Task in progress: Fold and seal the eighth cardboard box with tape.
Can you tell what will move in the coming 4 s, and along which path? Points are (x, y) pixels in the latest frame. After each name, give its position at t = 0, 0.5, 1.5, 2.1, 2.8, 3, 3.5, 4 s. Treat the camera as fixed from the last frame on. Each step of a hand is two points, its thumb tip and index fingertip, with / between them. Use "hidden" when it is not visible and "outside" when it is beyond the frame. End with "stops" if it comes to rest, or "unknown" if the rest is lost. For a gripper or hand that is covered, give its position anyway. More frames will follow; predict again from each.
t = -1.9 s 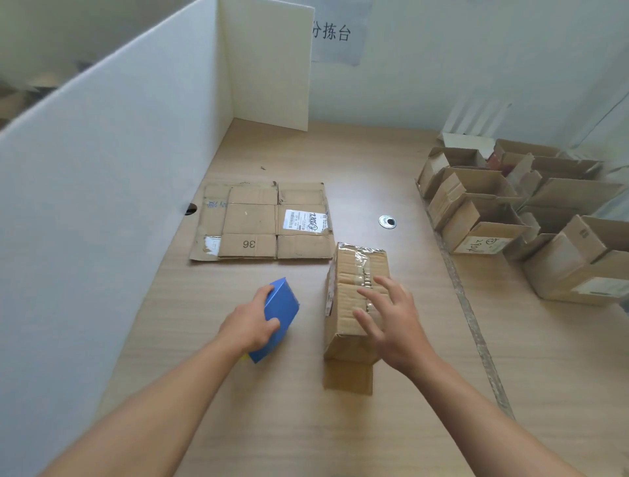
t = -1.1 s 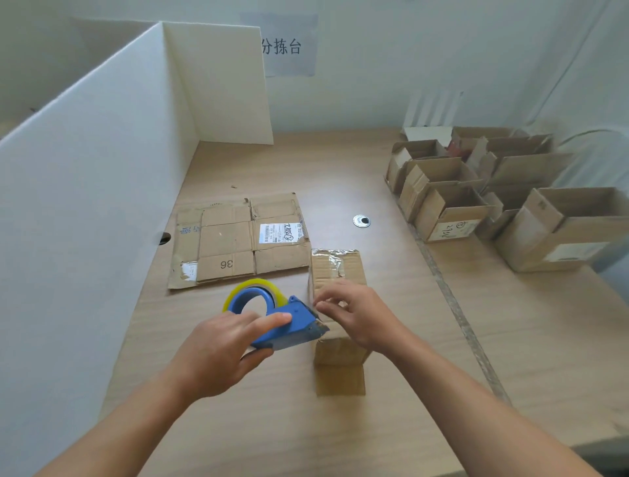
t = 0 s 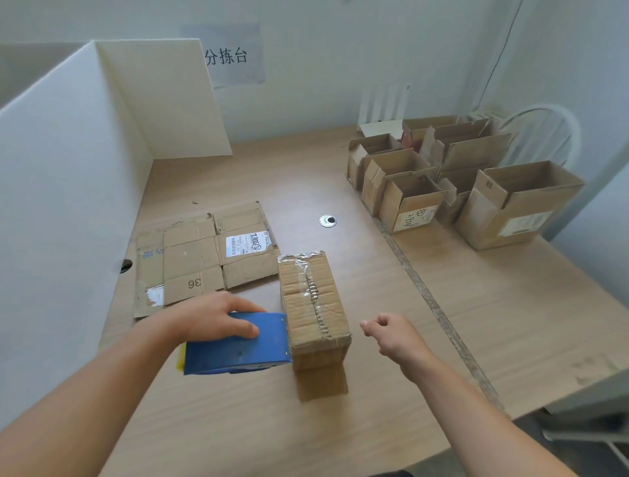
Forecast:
right hand: (361, 322)/(368, 335) (348, 331)/(346, 348) (349, 335)/(343, 345) (345, 336)/(351, 333) (346, 338)/(328, 317) (342, 338)/(326, 316) (320, 342)/(312, 318) (309, 342)/(314, 328)

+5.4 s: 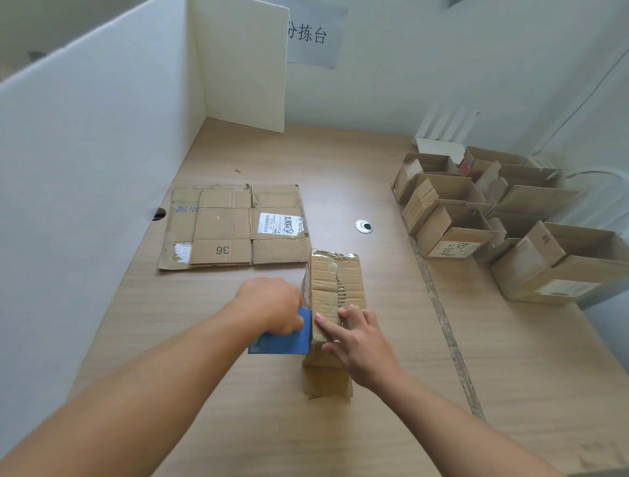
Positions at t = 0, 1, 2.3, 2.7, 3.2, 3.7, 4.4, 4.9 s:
blue tape dispenser: (282, 339) (250, 338) (235, 344) stops
narrow taped cardboard box: (334, 310) (326, 320) (334, 311) (343, 319) (351, 340) (355, 337) (360, 341) (376, 353)
left hand: (295, 316)/(290, 312) (267, 352)/(268, 327) (299, 327)/(296, 313) (304, 329)/(312, 335) (313, 320)/(306, 322) (317, 327)/(296, 309) (337, 329)/(318, 312) (329, 308)/(330, 298)
right hand: (322, 351)/(317, 319) (345, 361)/(341, 326) (335, 353)/(334, 336) (336, 360)/(332, 354) (381, 305)/(395, 288) (398, 314)/(403, 302) (371, 331)/(407, 321) (444, 327)/(427, 330)

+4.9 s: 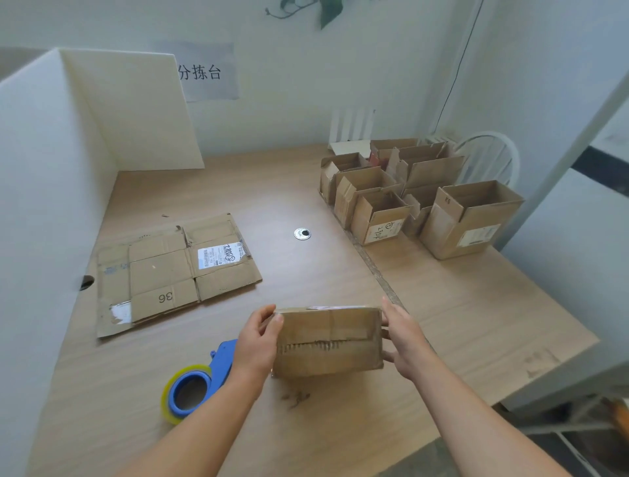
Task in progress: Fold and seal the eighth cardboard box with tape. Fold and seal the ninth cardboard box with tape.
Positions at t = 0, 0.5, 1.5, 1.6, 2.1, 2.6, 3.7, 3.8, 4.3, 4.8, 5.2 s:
narrow taped cardboard box: (327, 341) (339, 314) (337, 303) (339, 303) (336, 295) (339, 296) (400, 251) (402, 247) (405, 240) (411, 243) (411, 243)
left hand: (276, 316)/(277, 306) (299, 309)/(295, 283) (319, 293)/(307, 266) (322, 289)/(316, 275) (310, 286)/(305, 269) (314, 292)/(297, 273) (390, 263)/(384, 248) (394, 258)/(391, 244) (399, 251)/(383, 238) (318, 275)/(315, 264) (186, 296)/(183, 292)
right hand: (381, 298)/(370, 306) (393, 304)/(388, 297) (380, 274)/(385, 265) (379, 271)/(383, 255) (376, 251)/(377, 264) (390, 259)/(384, 263) (437, 247)/(444, 236) (435, 245)/(443, 232) (443, 236)/(456, 231) (370, 268)/(367, 267) (263, 274)/(267, 272)

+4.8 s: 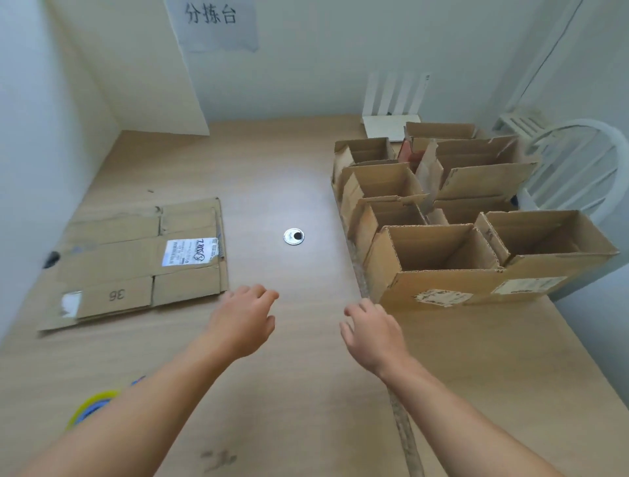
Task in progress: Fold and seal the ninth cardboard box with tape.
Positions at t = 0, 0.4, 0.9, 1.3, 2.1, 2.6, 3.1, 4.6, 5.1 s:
cardboard box marked 36: (153, 257) (153, 257) (149, 256) (160, 267) (234, 325) (263, 376) (236, 407) (212, 393) (207, 395)
left hand: (272, 313)/(275, 295) (107, 315)/(109, 307) (89, 292)/(94, 285) (110, 285)/(97, 271) (157, 352)/(154, 325) (158, 411)/(144, 373) (172, 442)/(158, 397) (165, 397)/(153, 362) (133, 378)/(138, 366)
right hand: (344, 316)/(344, 309) (206, 299)/(216, 294) (193, 262)/(210, 251) (202, 261)/(226, 257) (302, 337)/(298, 306) (365, 357)/(359, 326) (316, 386)/(301, 367) (258, 350)/(255, 320) (260, 353)/(233, 354)

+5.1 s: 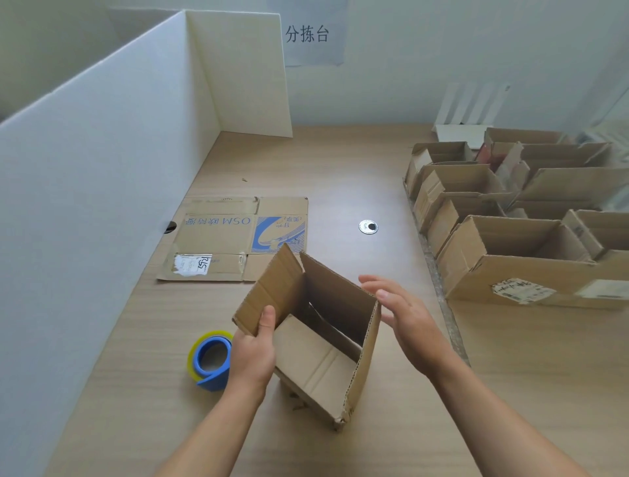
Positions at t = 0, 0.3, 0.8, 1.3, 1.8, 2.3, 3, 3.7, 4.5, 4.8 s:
cardboard box marked 36: (313, 336) (311, 342) (328, 367) (330, 357) (332, 323) (336, 346) (335, 355) (336, 373) (317, 366) (315, 367)
left hand: (267, 306)/(263, 303) (272, 308)/(268, 303) (314, 399)/(309, 330) (316, 374)/(295, 320) (321, 342)/(317, 314) (329, 359)/(325, 326) (321, 360)/(308, 320) (318, 340)/(317, 301) (293, 361)/(273, 324) (275, 353)/(269, 326)
right hand: (378, 294)/(354, 292) (342, 308)/(328, 321) (361, 282)/(360, 272) (335, 332)/(336, 302) (342, 323)/(340, 294) (348, 341)/(345, 313) (344, 348)/(342, 316) (338, 374)/(329, 329) (307, 373)/(311, 350) (308, 372)/(305, 349)

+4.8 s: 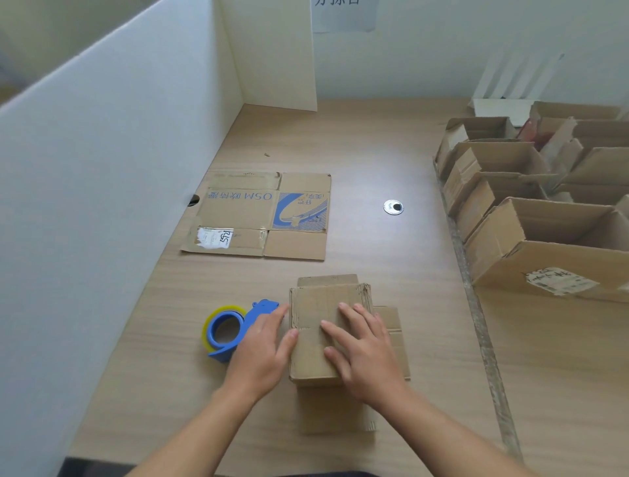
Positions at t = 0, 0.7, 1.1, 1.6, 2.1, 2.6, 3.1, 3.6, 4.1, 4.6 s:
blue tape dispenser: (237, 329) (247, 300) (263, 291) (288, 303) (301, 312) (305, 314) (305, 315) (302, 317) (303, 312) (266, 307)
left hand: (295, 328)/(289, 301) (248, 304)/(243, 267) (268, 317)/(283, 286) (283, 328)/(306, 309) (291, 338)/(322, 314) (292, 345)/(327, 315) (300, 339)/(325, 313) (294, 340)/(320, 314) (297, 334)/(327, 307) (267, 307)/(301, 288)
right hand: (327, 349)/(324, 326) (323, 341)/(327, 324) (329, 332)/(339, 306) (337, 325)/(336, 307) (399, 322)/(389, 330) (394, 317)/(403, 340) (374, 324)/(381, 331) (348, 370)/(358, 303) (341, 351)/(354, 305) (344, 348)/(356, 306)

